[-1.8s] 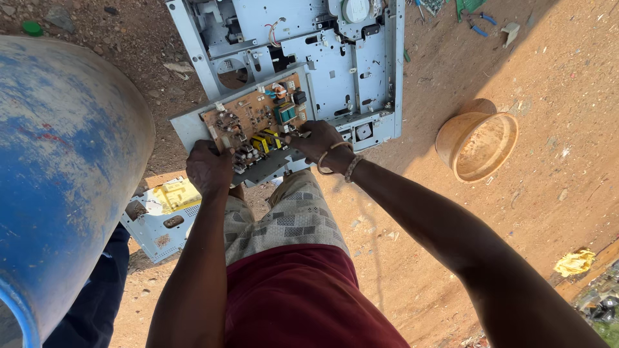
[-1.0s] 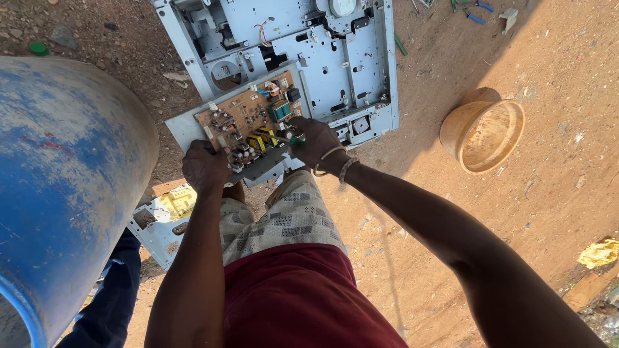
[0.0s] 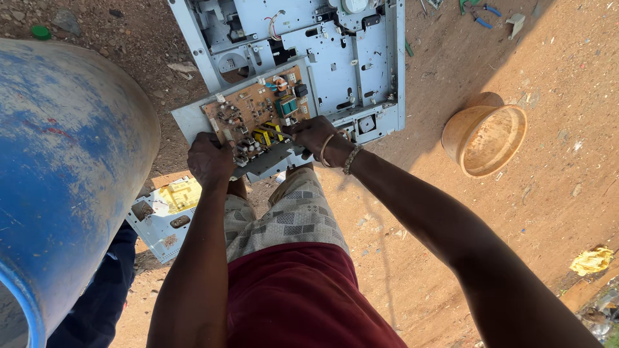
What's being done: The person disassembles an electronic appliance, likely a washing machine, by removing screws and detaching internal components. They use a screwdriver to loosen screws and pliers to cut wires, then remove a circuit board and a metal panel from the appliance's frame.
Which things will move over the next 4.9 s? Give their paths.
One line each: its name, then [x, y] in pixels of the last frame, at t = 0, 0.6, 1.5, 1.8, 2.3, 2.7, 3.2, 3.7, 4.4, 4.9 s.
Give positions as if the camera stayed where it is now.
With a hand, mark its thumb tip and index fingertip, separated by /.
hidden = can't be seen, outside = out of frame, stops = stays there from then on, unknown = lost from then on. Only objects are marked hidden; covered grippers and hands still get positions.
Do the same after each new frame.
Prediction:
green-handled screwdriver: [285, 134] [291, 134] [285, 136] [290, 140] [284, 135] [288, 135] [289, 120] [292, 131] [304, 119] [300, 128]
right hand: [290, 138]/[285, 132] [303, 145]/[304, 135] [294, 151]/[288, 137] [292, 146]/[297, 154] [295, 151]/[288, 133] [294, 144]/[295, 139] [296, 136]/[300, 128] [304, 136]/[297, 117] [316, 111]/[322, 111] [308, 136]/[308, 125]

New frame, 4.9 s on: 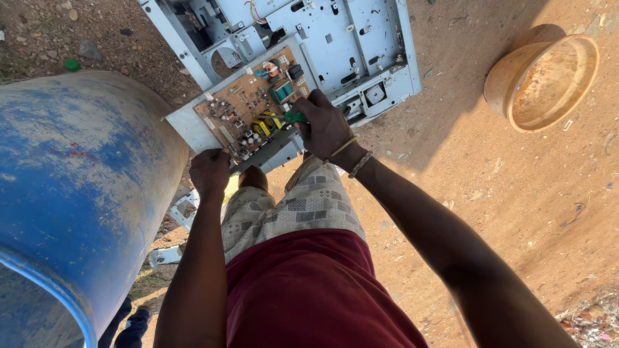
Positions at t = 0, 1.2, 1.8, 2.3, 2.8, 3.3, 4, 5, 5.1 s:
circuit board on grey metal tray: [250, 106] [244, 103] [240, 105] [238, 106] [234, 105] [233, 105] [235, 107] [226, 99] [225, 100]
green-handled screwdriver: [286, 117] [285, 119] [326, 124] [329, 125] [334, 129] [335, 127] [334, 126] [354, 120] [357, 119]
left hand: [225, 149]/[220, 153] [224, 148]/[216, 150] [231, 146]/[214, 152] [230, 146]/[213, 152] [222, 137]/[185, 135] [208, 127]/[191, 134] [223, 133]/[193, 130] [180, 115]/[170, 126] [179, 114]/[167, 124]
right hand: [296, 123]/[294, 112] [301, 127]/[298, 114] [336, 139]/[343, 149] [340, 139]/[344, 149] [344, 142]/[346, 153] [346, 143]/[347, 158] [344, 140]/[347, 156] [366, 138]/[361, 147] [371, 137]/[365, 143]

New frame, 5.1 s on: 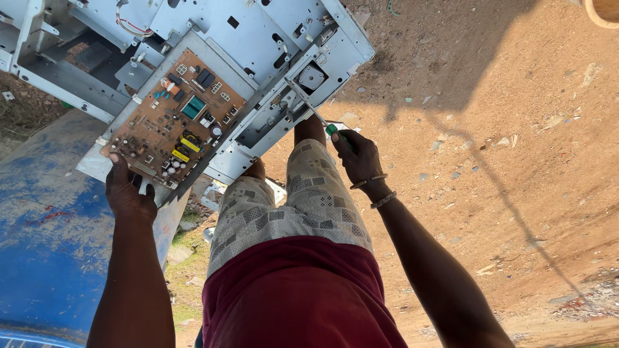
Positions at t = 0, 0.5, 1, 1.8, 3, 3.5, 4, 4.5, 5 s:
circuit board on grey metal tray: [171, 119] [169, 125] [173, 121] [176, 118] [193, 134] [191, 126] [23, 199] outside outside
green-handled screwdriver: [317, 114] [319, 116] [304, 126] [271, 130] [272, 135] [282, 129] [229, 106] outside outside
left hand: [113, 155]/[118, 159] [121, 140]/[85, 149] [170, 123]/[140, 111] [205, 103]/[165, 75] [209, 110]/[181, 97] [192, 127]/[163, 107] [13, 236]/outside outside outside
right hand: [334, 135]/[335, 139] [334, 138]/[338, 141] [323, 144]/[325, 144] [283, 150]/[289, 154] [286, 153]/[289, 150] [301, 152]/[304, 150] [225, 186]/[224, 145] outside/[42, 288] outside/[41, 284]

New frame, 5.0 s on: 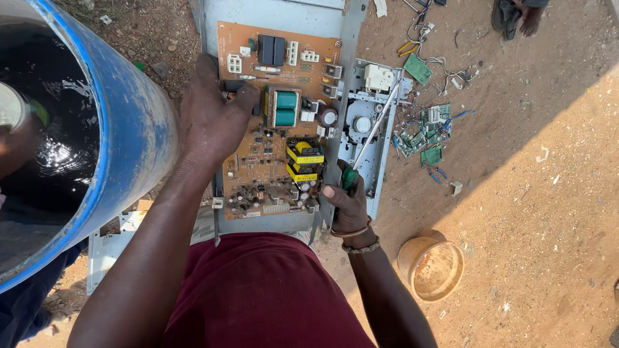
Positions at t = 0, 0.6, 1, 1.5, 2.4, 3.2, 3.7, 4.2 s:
circuit board on grey metal tray: [276, 121] [291, 117] [282, 108] [316, 144] [328, 203] [332, 192] [324, 194] [322, 193]
green-handled screwdriver: [369, 137] [378, 149] [343, 156] [380, 168] [341, 209] [364, 223] [359, 219] [357, 211]
left hand: [252, 90]/[229, 70] [266, 77]/[251, 60] [241, 48]/[253, 60] [306, 93]/[295, 76] [306, 207]/[304, 200] [336, 200]/[330, 177] [333, 200]/[328, 181] [334, 200]/[329, 182]
right hand: [327, 189]/[334, 160] [324, 192]/[336, 164] [278, 200]/[314, 200] [327, 193]/[338, 183] [328, 211]/[316, 220] [368, 236]/[368, 232] [362, 229]/[362, 223] [363, 224]/[362, 218]

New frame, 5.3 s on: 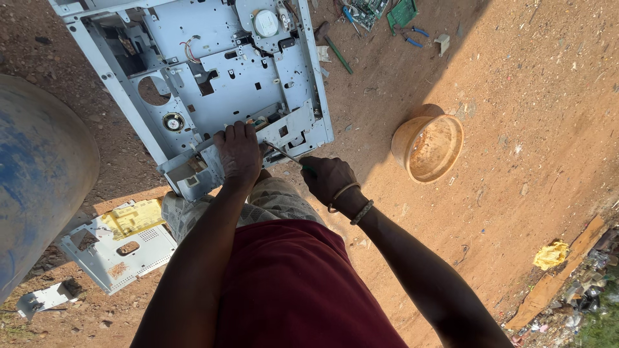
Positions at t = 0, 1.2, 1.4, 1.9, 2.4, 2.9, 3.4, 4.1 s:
green-handled screwdriver: [291, 159] [290, 152] [283, 145] [292, 139] [291, 141] [321, 166] [324, 169] [329, 170]
left hand: [265, 146]/[248, 129] [263, 147]/[247, 131] [263, 147]/[248, 129] [254, 148]/[257, 129] [259, 142]/[260, 131] [259, 141]/[260, 130] [257, 140]/[262, 129] [263, 130]/[256, 127]
right hand: [305, 170]/[302, 165] [304, 157]/[307, 159] [305, 156]/[298, 146] [306, 153]/[319, 129] [311, 144]/[318, 145] [345, 174]/[345, 169] [350, 179]/[347, 176] [353, 181]/[349, 177]

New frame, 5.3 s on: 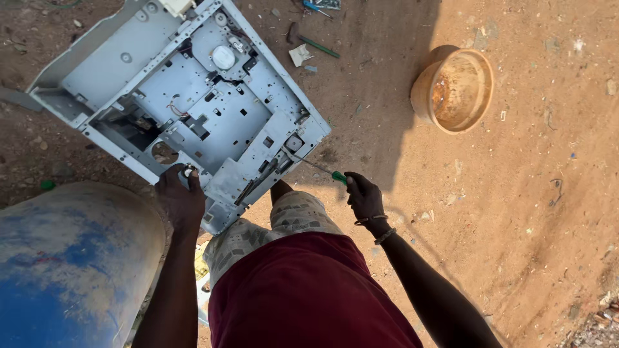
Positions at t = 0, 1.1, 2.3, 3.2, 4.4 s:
green-handled screwdriver: [325, 171] [277, 197] [266, 192] [254, 181] [259, 184]
left hand: [193, 177]/[180, 170] [252, 190]/[219, 160] [252, 196]/[220, 159] [245, 194]/[235, 165] [243, 189]/[244, 178]
right hand: [346, 177]/[344, 173] [291, 207]/[296, 199] [292, 208]/[279, 191] [266, 181]/[274, 168] [273, 186]/[277, 167]

